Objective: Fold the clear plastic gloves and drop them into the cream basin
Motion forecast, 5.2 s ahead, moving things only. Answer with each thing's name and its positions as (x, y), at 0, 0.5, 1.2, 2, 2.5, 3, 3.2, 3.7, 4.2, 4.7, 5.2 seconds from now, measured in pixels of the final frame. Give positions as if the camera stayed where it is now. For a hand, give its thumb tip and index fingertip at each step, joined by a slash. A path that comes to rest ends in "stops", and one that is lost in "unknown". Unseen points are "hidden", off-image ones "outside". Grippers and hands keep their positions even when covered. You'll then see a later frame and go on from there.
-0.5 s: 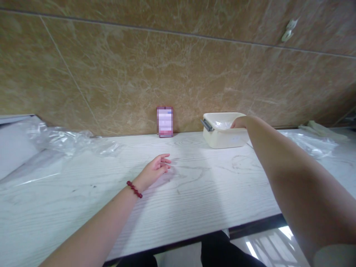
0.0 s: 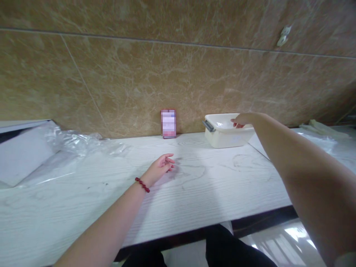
clear plastic glove: (116, 149) (116, 149) (116, 149) (118, 150) (123, 151) (131, 151) (128, 152) (132, 157) (134, 156) (134, 157) (129, 156)
left hand: (172, 165)/(173, 156) (172, 165)/(175, 159) (155, 153)/(157, 149) (120, 154)/(119, 155) (126, 151)/(122, 153) (130, 150)/(127, 154) (128, 149)/(123, 153) (126, 148)/(121, 146) (116, 144)/(110, 140) (107, 143)/(101, 140) (99, 144)/(94, 143)

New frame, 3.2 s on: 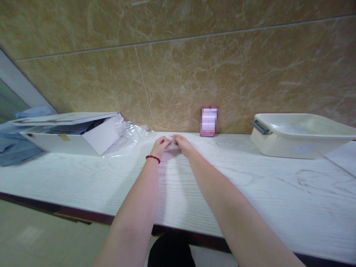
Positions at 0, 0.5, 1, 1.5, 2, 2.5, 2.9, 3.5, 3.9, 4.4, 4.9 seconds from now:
clear plastic glove: (171, 144) (174, 149) (176, 149) (175, 149) (171, 148) (172, 145) (175, 145) (177, 151) stops
left hand: (171, 141)/(166, 144) (170, 140)/(166, 137) (162, 136)/(158, 131) (156, 133)/(152, 130) (150, 134)/(146, 133) (150, 135)/(145, 134) (161, 134)/(157, 132) (176, 144)/(173, 137) (173, 141)/(169, 135) (169, 135)/(169, 133) (167, 132)/(167, 131)
right hand: (173, 136)/(171, 137) (180, 135)/(181, 137) (187, 132)/(189, 134) (189, 131)/(190, 133) (187, 136)/(190, 132) (190, 133)/(193, 130) (194, 128)/(194, 125) (179, 141)/(178, 143) (179, 142)/(179, 143) (180, 139)/(182, 139) (171, 142)/(171, 143)

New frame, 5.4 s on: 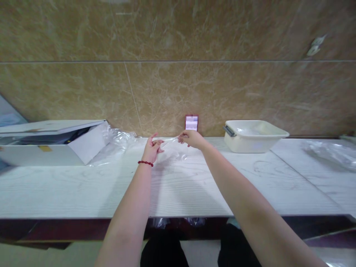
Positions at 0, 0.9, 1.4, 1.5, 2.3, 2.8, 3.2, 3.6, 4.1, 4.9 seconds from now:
clear plastic glove: (173, 151) (194, 144) (199, 134) (198, 135) (200, 164) (196, 141) (200, 133) (197, 155) (199, 164) (195, 164)
left hand: (162, 141)/(158, 135) (184, 130)/(181, 131) (186, 131)/(184, 130) (186, 137)/(184, 136) (184, 175)/(186, 174) (187, 133)/(185, 134) (187, 131)/(185, 131) (184, 165)/(186, 164) (183, 189)/(188, 176) (228, 211)/(221, 184)
right hand: (177, 139)/(178, 141) (205, 120)/(206, 121) (216, 124)/(209, 126) (216, 133)/(210, 134) (219, 180)/(211, 179) (212, 124)/(208, 128) (217, 131)/(211, 129) (213, 173)/(205, 169) (222, 195)/(210, 184) (200, 171)/(192, 167)

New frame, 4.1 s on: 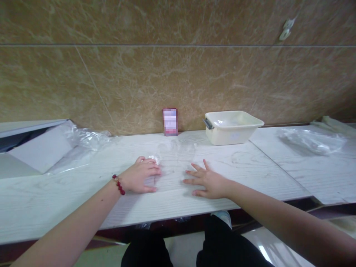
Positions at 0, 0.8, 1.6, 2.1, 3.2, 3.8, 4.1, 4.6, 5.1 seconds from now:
left hand: (155, 190)/(162, 175) (199, 209)/(196, 180) (199, 210)/(196, 179) (199, 211)/(197, 178) (178, 167)/(184, 164) (179, 165)/(187, 162) (178, 164)/(185, 159) (177, 157)/(180, 147) (178, 152)/(179, 142)
right hand: (195, 192)/(184, 181) (176, 168)/(168, 164) unknown

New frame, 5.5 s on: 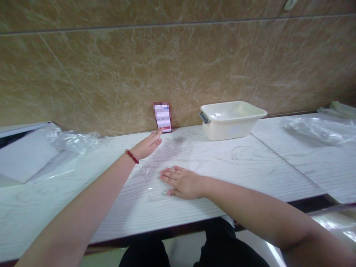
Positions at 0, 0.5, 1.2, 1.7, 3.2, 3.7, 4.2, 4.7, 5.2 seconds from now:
clear plastic glove: (171, 163) (170, 164) (170, 163) (170, 163) (166, 162) (167, 162) (165, 162) stops
left hand: (163, 141)/(165, 130) (166, 180)/(172, 162) (159, 172)/(164, 153) (157, 163)/(160, 147) (133, 156)/(132, 157) (142, 161)/(140, 161) (143, 156)/(141, 152) (146, 159)/(141, 149) (152, 162)/(148, 147)

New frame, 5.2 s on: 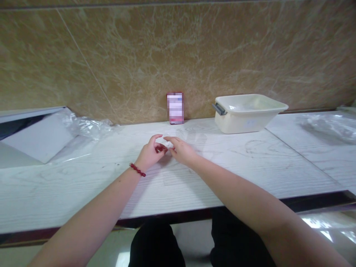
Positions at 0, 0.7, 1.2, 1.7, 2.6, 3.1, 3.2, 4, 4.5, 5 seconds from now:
left hand: (167, 150)/(163, 136) (159, 142)/(161, 139) (162, 153)/(164, 151) (166, 158)/(168, 152) (165, 168)/(168, 152) (166, 160)/(169, 149) (167, 160)/(170, 150) (165, 165)/(167, 151) unknown
right hand: (172, 149)/(163, 139) (176, 148)/(170, 149) (182, 151)/(177, 154) (184, 152)/(180, 155) (186, 152)/(182, 154) (176, 155)/(173, 150) (176, 156)/(174, 150) (180, 157)/(178, 149) (184, 155)/(181, 148) (208, 131)/(209, 130)

